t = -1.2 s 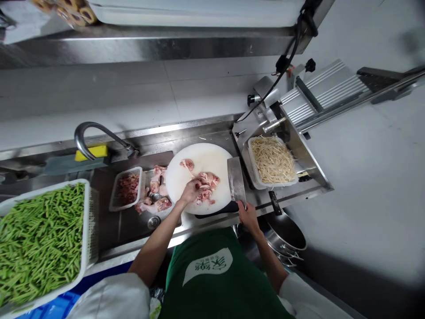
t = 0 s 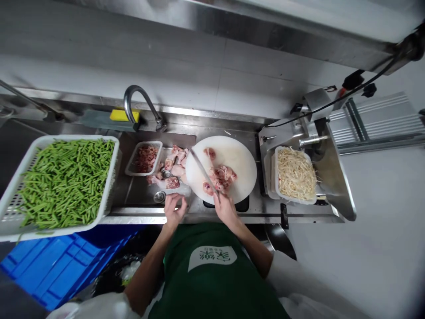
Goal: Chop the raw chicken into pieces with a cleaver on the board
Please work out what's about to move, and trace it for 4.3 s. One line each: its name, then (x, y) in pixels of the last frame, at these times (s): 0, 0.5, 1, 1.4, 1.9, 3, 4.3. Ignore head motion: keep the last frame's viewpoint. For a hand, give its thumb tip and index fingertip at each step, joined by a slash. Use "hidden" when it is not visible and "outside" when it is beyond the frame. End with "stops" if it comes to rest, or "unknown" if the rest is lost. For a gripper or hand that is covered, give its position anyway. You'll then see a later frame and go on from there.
steel cleaver: (203, 171) (220, 173) (228, 180) (227, 178) (207, 178) (201, 188) (202, 165)
left hand: (185, 199)/(185, 197) (206, 193)/(212, 190) (213, 196)/(211, 190) (209, 187)/(207, 186) (206, 188)/(208, 188) (222, 163)/(221, 164) (181, 169)/(177, 175)
right hand: (216, 196)/(214, 195) (227, 192)/(225, 198) (233, 200)/(231, 206) (234, 198)/(231, 203) (217, 195)/(216, 196) (216, 203)/(216, 208) (212, 187)/(211, 186)

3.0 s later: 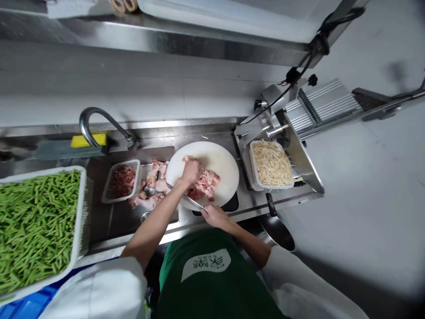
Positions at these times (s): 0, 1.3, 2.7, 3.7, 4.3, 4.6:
steel cleaver: (186, 198) (182, 175) (195, 180) (190, 191) (210, 173) (201, 185)
left hand: (201, 168)/(201, 169) (161, 183)/(159, 190) (194, 204)/(194, 198) (191, 197)/(194, 195) (192, 198)/(197, 190) (193, 197)/(190, 193)
right hand: (203, 210)/(204, 214) (195, 194)/(196, 193) (206, 194)/(205, 191) (201, 205)/(200, 200) (217, 190)/(216, 196) (210, 200)/(209, 202)

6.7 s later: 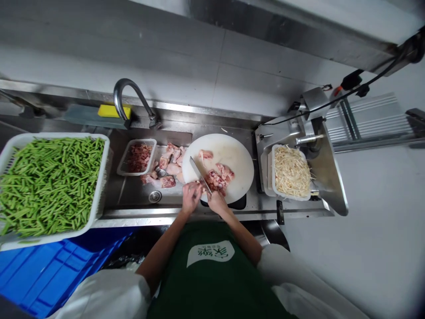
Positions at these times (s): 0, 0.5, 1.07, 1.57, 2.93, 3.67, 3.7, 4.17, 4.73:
steel cleaver: (200, 175) (193, 174) (238, 170) (247, 198) (197, 171) (194, 165) (193, 173) (225, 168) (215, 166)
raw chicken chunk: (203, 188) (198, 191) (212, 178) hidden hidden hidden hidden hidden hidden
raw chicken chunk: hidden hidden hidden (219, 167) (201, 184) (201, 184) (201, 184) (205, 181) (204, 183)
left hand: (201, 190)/(201, 186) (192, 190)/(192, 189) (216, 184)/(216, 179) (223, 169)/(220, 167) (186, 191)/(186, 189) (186, 194)/(187, 192) (188, 194)/(189, 192) (203, 188)/(208, 182) (197, 188)/(195, 182)
right hand: (207, 194)/(209, 192) (203, 191)/(202, 186) (238, 189)/(234, 196) (254, 220)/(251, 228) (207, 193)/(206, 191) (205, 193)/(203, 190) (204, 194)/(202, 193) (228, 188)/(224, 194) (219, 190)/(218, 191)

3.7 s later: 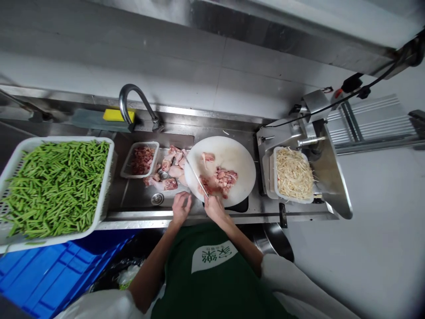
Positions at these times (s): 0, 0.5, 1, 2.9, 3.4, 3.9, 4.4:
steel cleaver: (196, 176) (228, 171) (217, 169) (273, 192) (211, 195) (223, 185) (219, 156)
raw chicken chunk: hidden hidden hidden (233, 175) (220, 179) (206, 184) (206, 184)
left hand: (190, 197)/(192, 195) (206, 191)/(211, 184) (199, 190)/(197, 185) (235, 179)/(235, 177) (190, 147)/(186, 145) (199, 192)/(205, 190) (179, 196)/(181, 196)
right hand: (206, 197)/(204, 196) (230, 191)/(227, 197) (221, 193)/(220, 194) (265, 209)/(257, 218) (222, 215)/(222, 223) (233, 204)/(232, 203) (224, 186)/(225, 185)

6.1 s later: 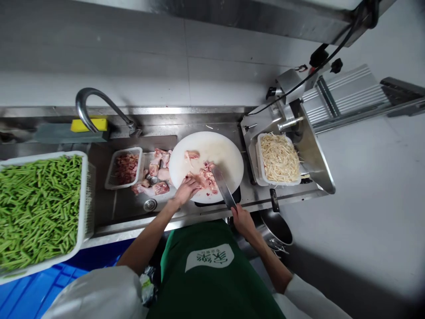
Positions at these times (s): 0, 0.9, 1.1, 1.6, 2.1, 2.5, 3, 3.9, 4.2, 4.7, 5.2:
steel cleaver: (224, 188) (210, 197) (213, 196) (205, 197) (215, 189) (200, 173) (198, 173) (195, 172) (190, 180) (188, 168) (216, 170)
raw chicken chunk: (196, 182) (191, 182) (192, 183) (189, 182) (199, 182) (191, 190) (191, 191) (191, 191) (191, 191) (191, 191) hidden
pile of chopped chicken: (209, 178) (209, 178) (209, 178) (209, 178) (209, 178) (209, 178) (209, 178) (209, 178) (209, 178) (209, 178) (221, 172)
left hand: (200, 189)/(200, 189) (198, 190)/(199, 189) (192, 193)/(192, 191) (171, 177)/(172, 178) (197, 188)/(201, 189) (175, 202)/(177, 200) (189, 195)/(194, 191) (161, 205)/(161, 204) (156, 210)/(156, 209) (148, 200)/(150, 199) (175, 152)/(177, 151)
right hand: (233, 209)/(233, 211) (224, 213)/(224, 214) (227, 214)/(228, 216) (221, 215)/(222, 215) (226, 205)/(227, 206) (212, 200)/(214, 198) unknown

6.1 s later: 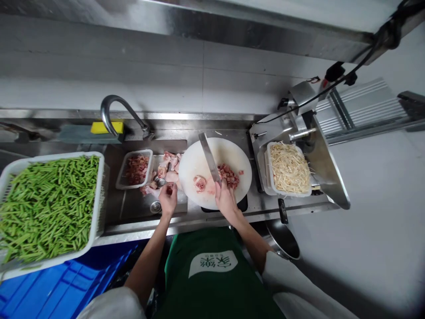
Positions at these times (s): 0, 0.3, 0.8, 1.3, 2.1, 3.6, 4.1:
steel cleaver: (210, 158) (200, 173) (193, 172) (231, 168) (202, 173) (222, 172) (217, 193)
left hand: (176, 185)/(175, 184) (162, 207)/(162, 206) unknown
right hand: (217, 186)/(218, 181) (209, 193)/(207, 193) (200, 193)/(200, 192) (233, 187)/(231, 185) (210, 189)/(209, 191) (225, 191)/(224, 187) (226, 216)/(225, 220)

